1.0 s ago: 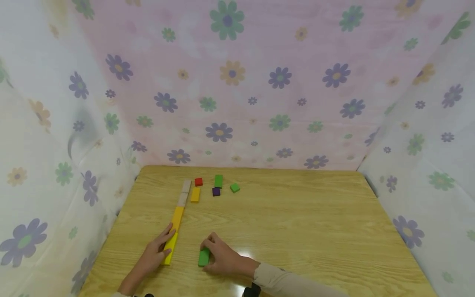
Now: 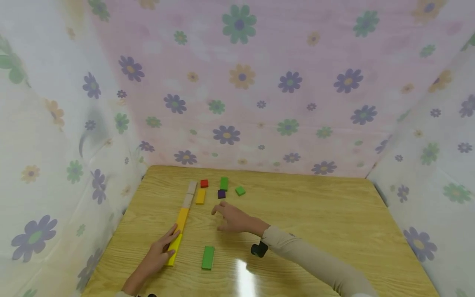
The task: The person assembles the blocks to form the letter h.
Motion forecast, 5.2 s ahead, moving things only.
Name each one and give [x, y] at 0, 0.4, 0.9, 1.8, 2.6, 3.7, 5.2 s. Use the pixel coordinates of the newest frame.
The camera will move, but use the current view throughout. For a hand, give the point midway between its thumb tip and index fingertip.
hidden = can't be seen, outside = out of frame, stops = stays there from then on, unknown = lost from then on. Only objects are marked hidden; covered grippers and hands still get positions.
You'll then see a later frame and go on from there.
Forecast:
green rectangular block: [224, 183] [224, 183] [224, 184] [223, 183] [226, 185] [222, 201] [214, 227]
right hand: [219, 223] [222, 206] [226, 193] [226, 185] [228, 189] [224, 203] [217, 230]

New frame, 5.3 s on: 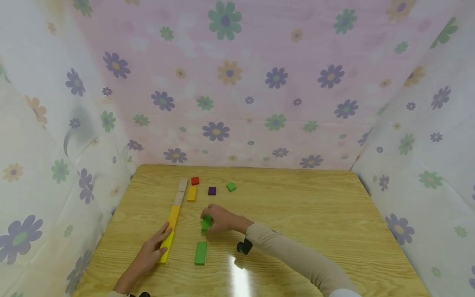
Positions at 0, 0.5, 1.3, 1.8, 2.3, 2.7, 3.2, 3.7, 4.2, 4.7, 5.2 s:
green rectangular block: [206, 224] [203, 228] [203, 232] stops
right hand: [208, 226] [205, 232] [205, 236] [201, 240] [201, 242] [201, 241] [202, 241] [202, 241] [204, 233] [205, 219] [200, 202]

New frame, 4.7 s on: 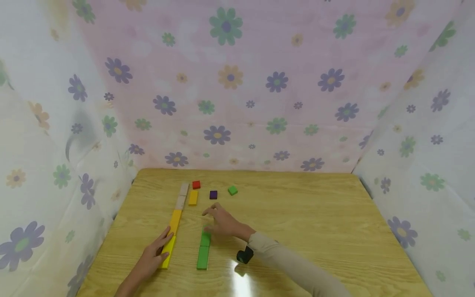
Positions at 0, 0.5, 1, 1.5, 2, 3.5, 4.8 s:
yellow-orange rectangular block: [193, 198] [193, 198] [193, 198] [191, 201] [194, 203] [199, 203] [190, 213]
right hand: [207, 223] [201, 206] [197, 198] [195, 202] [198, 202] [205, 204] [196, 216]

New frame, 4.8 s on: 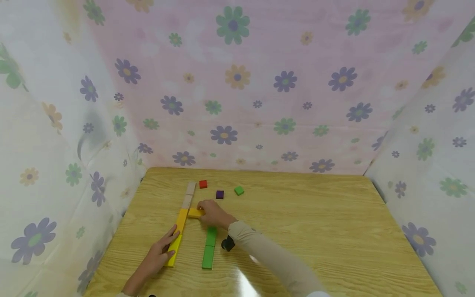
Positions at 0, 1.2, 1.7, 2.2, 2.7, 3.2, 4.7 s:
purple square block: [220, 195] [220, 195] [219, 196] [218, 197] [220, 197] [217, 198] [209, 212]
right hand: [202, 215] [204, 208] [215, 199] [220, 198] [223, 199] [219, 198] [210, 214]

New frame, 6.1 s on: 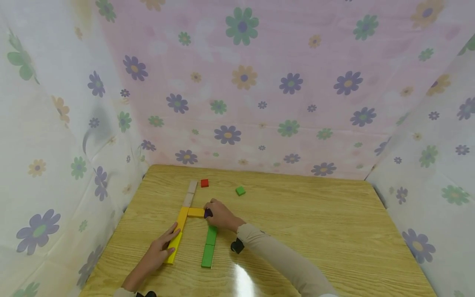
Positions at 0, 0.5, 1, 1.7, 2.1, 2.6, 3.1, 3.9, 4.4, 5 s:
small green square block: [240, 191] [240, 191] [240, 191] [240, 191] [238, 193] [240, 194] [238, 196] [231, 201] [226, 205] [220, 211]
right hand: [209, 215] [210, 214] [221, 203] [238, 193] [241, 194] [242, 196] [239, 197] [232, 203] [227, 207] [221, 213]

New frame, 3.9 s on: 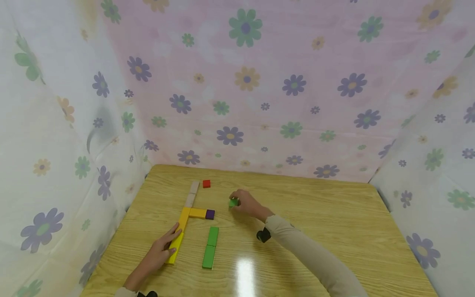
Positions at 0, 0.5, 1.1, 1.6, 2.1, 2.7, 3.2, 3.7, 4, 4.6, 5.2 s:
small green square block: [233, 202] [228, 206] [221, 212] [219, 215] stops
right hand: [234, 204] [228, 208] [222, 214] [219, 217] [219, 217] [218, 217] [222, 204] [219, 196] [217, 192] [211, 185] [208, 191]

